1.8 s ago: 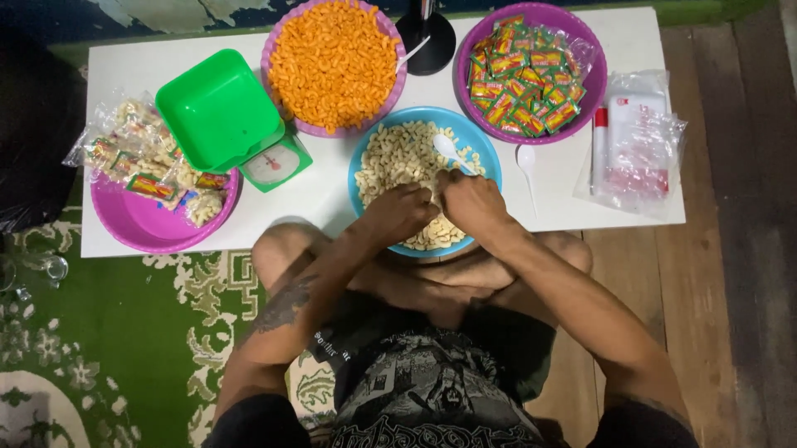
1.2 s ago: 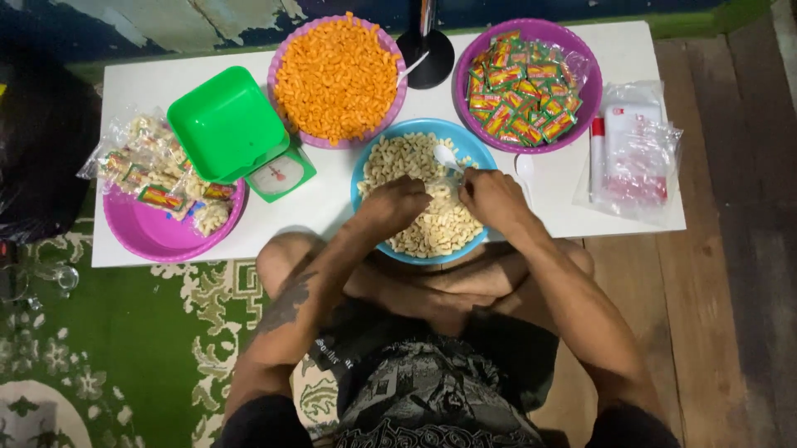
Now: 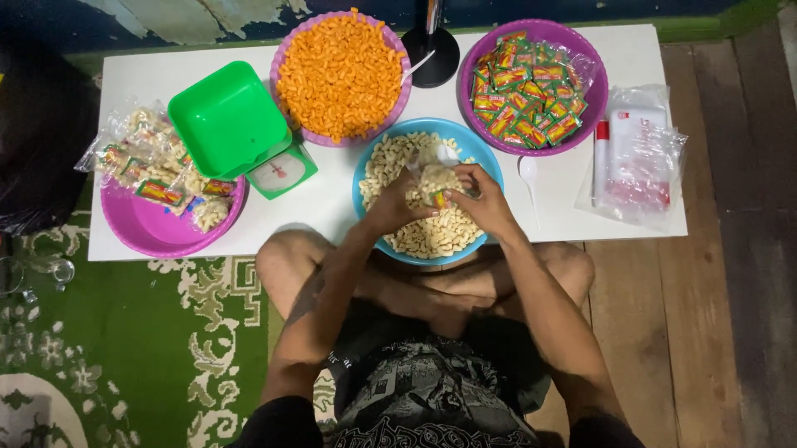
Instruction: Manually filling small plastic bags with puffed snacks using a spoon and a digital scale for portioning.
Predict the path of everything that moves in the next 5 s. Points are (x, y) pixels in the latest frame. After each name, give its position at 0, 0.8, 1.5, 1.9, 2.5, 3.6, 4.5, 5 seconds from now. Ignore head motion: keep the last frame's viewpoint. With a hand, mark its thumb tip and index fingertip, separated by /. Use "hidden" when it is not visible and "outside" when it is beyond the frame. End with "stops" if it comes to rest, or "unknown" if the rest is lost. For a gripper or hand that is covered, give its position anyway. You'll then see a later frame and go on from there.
clear bag of pale snacks with a seasoning sachet: (437, 183) (438, 186) (442, 194) (441, 195) (442, 195) (442, 201) (439, 182) (362, 191)
left hand: (443, 212)/(418, 155) (443, 204)/(424, 170) (426, 185)/(422, 179) (426, 188)/(424, 184) (426, 179)/(427, 173) (423, 187)/(428, 179) (433, 191)/(423, 151) (369, 216)/(341, 172)
right hand: (443, 194)/(452, 172) (447, 200)/(455, 167) (466, 191)/(464, 187) (463, 190)/(463, 186) (463, 192)/(457, 184) (448, 216)/(453, 190) (449, 183)/(458, 166) (377, 196)/(379, 173)

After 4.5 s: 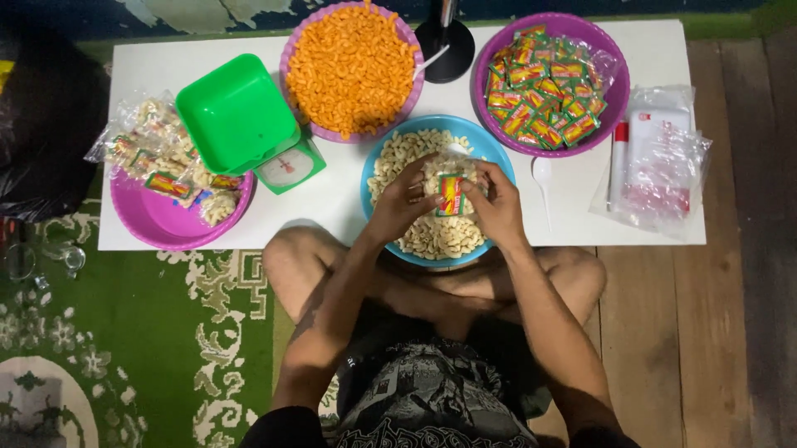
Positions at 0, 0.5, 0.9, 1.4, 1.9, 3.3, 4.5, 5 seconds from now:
clear bag of pale snacks with a seasoning sachet: (450, 184) (369, 191) (210, 210) (120, 191) (142, 188) hidden hidden hidden
small clear plastic bag: hidden hidden hidden hidden hidden hidden (686, 176) (689, 200)
left hand: (444, 194)/(435, 153) (378, 216)/(351, 171) (237, 218)/(192, 194) (145, 199)/(105, 185) (164, 203)/(141, 189) (645, 259)/(660, 252) (657, 192)/(675, 162) (640, 198)/(657, 180)
right hand: (460, 186)/(469, 169) (386, 197)/(389, 174) (240, 213)/(231, 187) (149, 193)/(128, 162) (170, 189)/(155, 177) (646, 254)/(654, 237) (676, 201)/(674, 196) (740, 213)/(728, 213)

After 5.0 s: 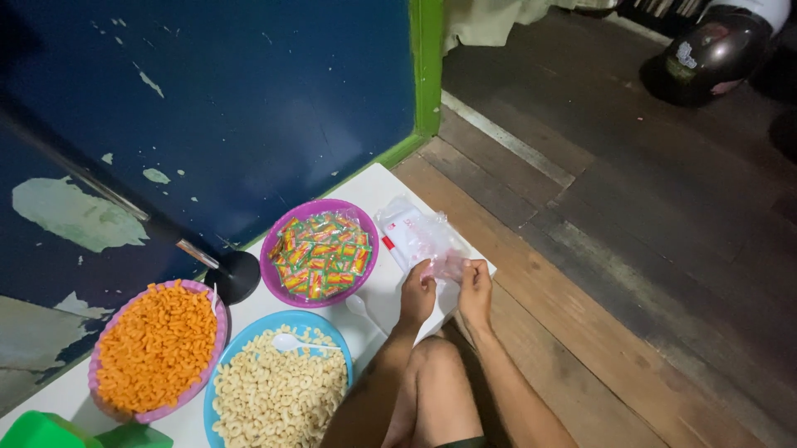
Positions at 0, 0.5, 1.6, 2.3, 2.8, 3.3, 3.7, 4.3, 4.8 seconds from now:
small clear plastic bag: (446, 265) (399, 301) (309, 389) (307, 416) (310, 400) (315, 401) (295, 398) (302, 404) (308, 403)
left hand: (430, 279)/(428, 260) (366, 307)/(379, 296) (275, 418)/(284, 412) (297, 417)/(294, 414) (254, 426)/(254, 401) (285, 399)/(289, 404) (269, 388)/(238, 389) (290, 403)/(292, 393) (291, 405)/(296, 399)
right hand: (465, 259)/(459, 264) (436, 288)/(432, 298) (341, 368)/(342, 369) (314, 405)/(319, 400) (334, 372)/(328, 375) (337, 375)/(342, 374) (323, 386)/(321, 388) (303, 403)/(299, 404) (314, 394)/(310, 398)

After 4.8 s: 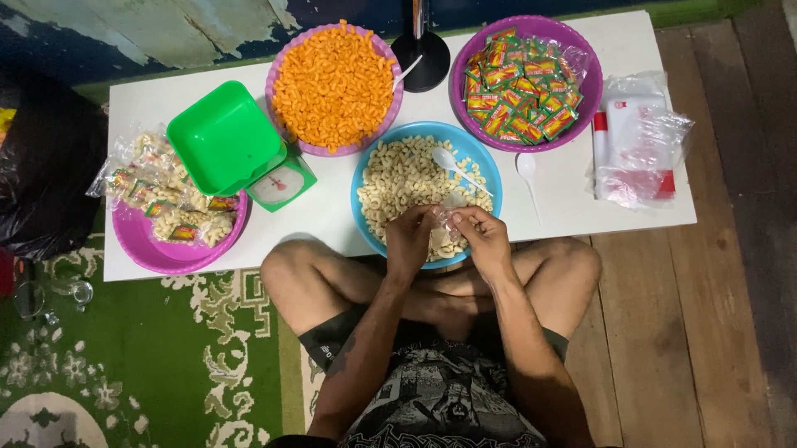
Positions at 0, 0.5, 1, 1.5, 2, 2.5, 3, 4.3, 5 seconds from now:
small clear plastic bag: (447, 219) (444, 217) (443, 226) (443, 218) (454, 216) (445, 208) (449, 194) (437, 205) (429, 206)
left hand: (435, 211)/(438, 209) (426, 207)/(432, 208) (434, 213)/(439, 214) (449, 212)/(436, 206) (432, 212)/(430, 211) (435, 210)/(433, 209) (434, 221)/(430, 202) (414, 216)/(416, 214) (413, 212)/(409, 198)
right hand: (456, 216)/(449, 216) (469, 212)/(463, 214) (456, 212)/(450, 214) (449, 220)/(447, 218) (474, 209)/(472, 209) (454, 221)/(459, 204) (453, 215)/(458, 211) (440, 224)/(448, 209) (442, 225)/(446, 216)

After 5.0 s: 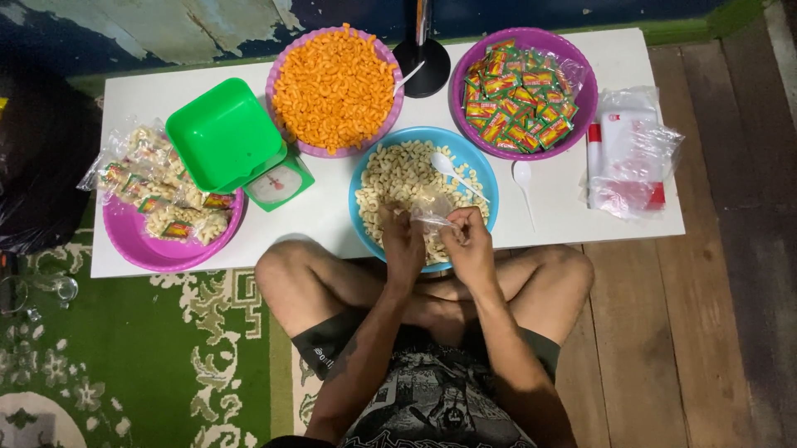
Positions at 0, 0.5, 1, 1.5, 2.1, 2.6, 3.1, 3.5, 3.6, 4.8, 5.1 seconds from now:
small clear plastic bag: (431, 210) (443, 211) (443, 222) (431, 222) (440, 226) (433, 218) (436, 224) (441, 219) (443, 219) (439, 218) (430, 219)
left hand: (415, 216)/(411, 202) (437, 228)/(431, 225) (424, 231)/(435, 225) (410, 215)/(404, 215) (439, 226)/(439, 211) (419, 213)/(414, 205) (418, 221)/(419, 212) (419, 218)/(419, 204) (421, 218)/(421, 204) (428, 201)/(442, 189) (420, 206)/(439, 216)
right hand: (443, 230)/(447, 221) (465, 214)/(459, 204) (458, 227)/(463, 226) (444, 232)/(444, 228) (455, 227)/(463, 223) (449, 219)/(444, 207) (454, 226)/(463, 227) (467, 217)/(480, 214) (466, 231)/(478, 223) (449, 218)/(444, 213) (442, 234)/(433, 218)

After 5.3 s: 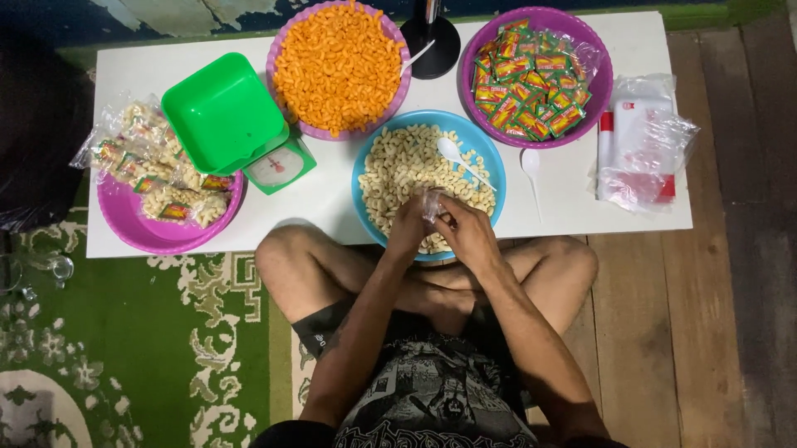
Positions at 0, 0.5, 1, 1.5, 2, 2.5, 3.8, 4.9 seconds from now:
small clear plastic bag: (431, 207) (421, 207) (402, 217) (403, 221) (406, 220) (410, 213) (422, 200) (407, 214)
white plastic spoon: (461, 159) (461, 159) (456, 158) (456, 139) (445, 168) (452, 168) (433, 206) (475, 164)
left hand: (422, 190)/(441, 196) (413, 187)/(419, 182) (384, 199)/(402, 193) (380, 202)/(402, 196) (383, 203)/(399, 198) (390, 198)/(409, 193) (409, 169)/(419, 177) (388, 181)/(399, 187)
right hand: (437, 220)/(436, 201) (438, 217)/(419, 206) (468, 172)/(472, 164) (472, 148)/(473, 141) (453, 179)/(459, 177) (464, 185)/(468, 182) (449, 211)/(446, 209) (491, 176)/(495, 171)

